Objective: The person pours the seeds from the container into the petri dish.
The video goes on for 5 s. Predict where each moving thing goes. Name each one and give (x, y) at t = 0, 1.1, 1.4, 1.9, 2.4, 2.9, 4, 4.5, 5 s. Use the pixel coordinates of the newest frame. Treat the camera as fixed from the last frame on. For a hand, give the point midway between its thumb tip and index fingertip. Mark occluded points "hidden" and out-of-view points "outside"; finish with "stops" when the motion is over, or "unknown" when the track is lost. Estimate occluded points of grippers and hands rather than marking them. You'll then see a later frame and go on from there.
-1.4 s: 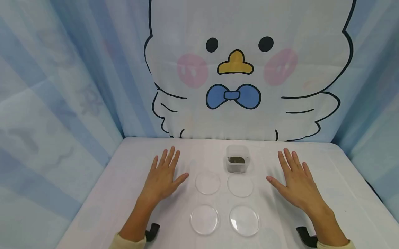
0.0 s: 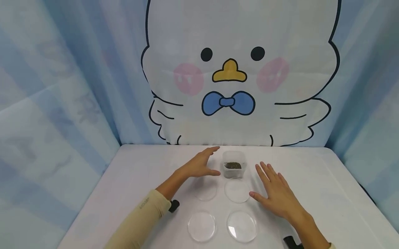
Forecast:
clear square plastic seed container: (234, 165) (217, 159) (195, 164) (170, 182) (170, 191) (175, 197) (184, 210) stops
left hand: (221, 160) (215, 157) (194, 164) (171, 181) (171, 189) (177, 194) (188, 210) stops
right hand: (253, 179) (232, 195) (216, 207) (204, 218) (202, 220) stops

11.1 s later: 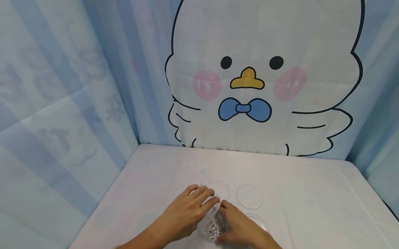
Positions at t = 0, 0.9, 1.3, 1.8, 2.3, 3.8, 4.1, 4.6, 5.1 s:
clear square plastic seed container: (205, 209) (207, 209) (209, 210) (210, 210) (209, 210) (205, 198) (209, 174) (227, 161) (229, 165)
left hand: (210, 208) (211, 208) (213, 209) (214, 209) (213, 209) (206, 196) (208, 172) (225, 159) (224, 161)

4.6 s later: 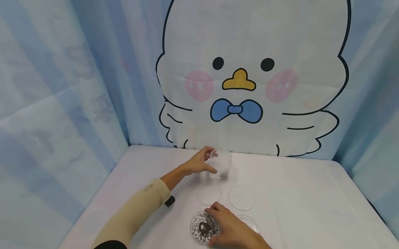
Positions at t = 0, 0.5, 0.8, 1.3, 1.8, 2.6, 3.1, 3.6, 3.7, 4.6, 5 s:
clear round petri dish lid: (209, 194) (209, 194) (209, 194) (208, 193) (194, 195) (174, 205) (182, 210) (195, 222) (197, 223) (207, 228) (206, 228)
left hand: (217, 160) (216, 162) (205, 172) (209, 192) (195, 192) (184, 204) (193, 207) (198, 218) (199, 221) (216, 231) (217, 225)
right hand: (206, 226) (206, 227) (207, 226) (207, 226) (206, 226) (205, 226) (206, 226) (207, 226) (208, 224) (228, 207) (235, 204)

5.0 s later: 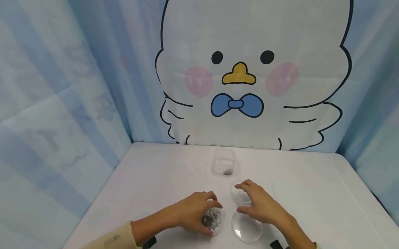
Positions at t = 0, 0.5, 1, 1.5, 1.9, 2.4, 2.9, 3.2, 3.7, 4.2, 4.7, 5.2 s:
clear square plastic seed container: (224, 162) (224, 162) (224, 162) (220, 161) (216, 174) (226, 193) (232, 207) (235, 208) (237, 208) (240, 207) (242, 205) (242, 204)
left hand: (219, 219) (219, 160) (224, 158) (220, 159) (218, 171) (228, 189) (234, 202) (238, 207) (242, 211) (248, 207) (249, 209) (251, 210)
right hand: (236, 198) (248, 218) (251, 225) stops

